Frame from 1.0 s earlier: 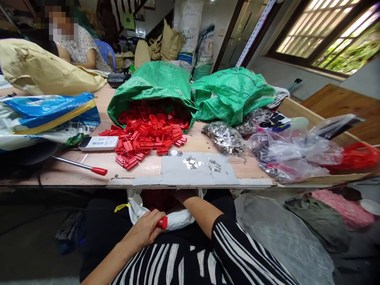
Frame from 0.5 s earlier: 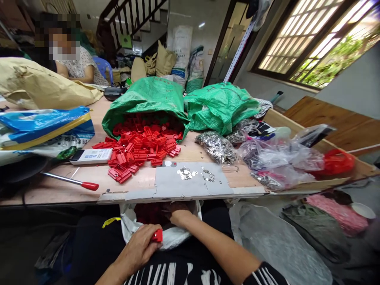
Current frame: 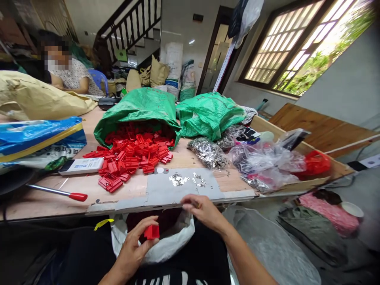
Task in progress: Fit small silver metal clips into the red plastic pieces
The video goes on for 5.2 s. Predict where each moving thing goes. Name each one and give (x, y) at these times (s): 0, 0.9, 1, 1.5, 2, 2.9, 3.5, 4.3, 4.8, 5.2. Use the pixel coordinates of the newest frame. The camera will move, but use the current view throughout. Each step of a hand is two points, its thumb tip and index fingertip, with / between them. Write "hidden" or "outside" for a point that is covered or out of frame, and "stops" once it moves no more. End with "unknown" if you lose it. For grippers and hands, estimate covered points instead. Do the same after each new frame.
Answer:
red plastic piece: (152, 232) (146, 201) (146, 201) (150, 204) (150, 208) (157, 215) (156, 217) hidden hidden hidden
small metal tweezers: (191, 204) (191, 177) (191, 177) (178, 190) (163, 206) (170, 208) (185, 179) stops
small silver metal clip: hidden hidden (187, 179) (171, 191) (156, 205) hidden hidden hidden hidden hidden
left hand: (156, 237)/(158, 226) (151, 204)/(144, 195) (150, 205)/(144, 196) (155, 209)/(150, 199) (155, 212)/(153, 199) (161, 220)/(162, 207) (161, 223)/(160, 211) unknown
right hand: (184, 205)/(181, 204) (191, 176)/(190, 175) (192, 176)/(191, 175) (174, 191)/(174, 192) (159, 206)/(155, 206) (160, 213)/(167, 210) (185, 180)/(184, 180) (185, 177)/(185, 180) stops

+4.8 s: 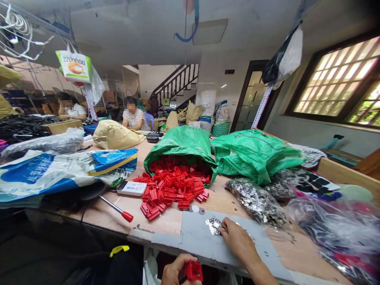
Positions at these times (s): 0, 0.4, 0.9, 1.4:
red plastic piece: hidden hidden (189, 247) (185, 231)
small silver metal clip: hidden hidden (219, 219) (209, 225)
right hand: (223, 226)/(224, 230) (226, 226)/(225, 228) (225, 227)/(221, 224) (212, 228)/(210, 228)

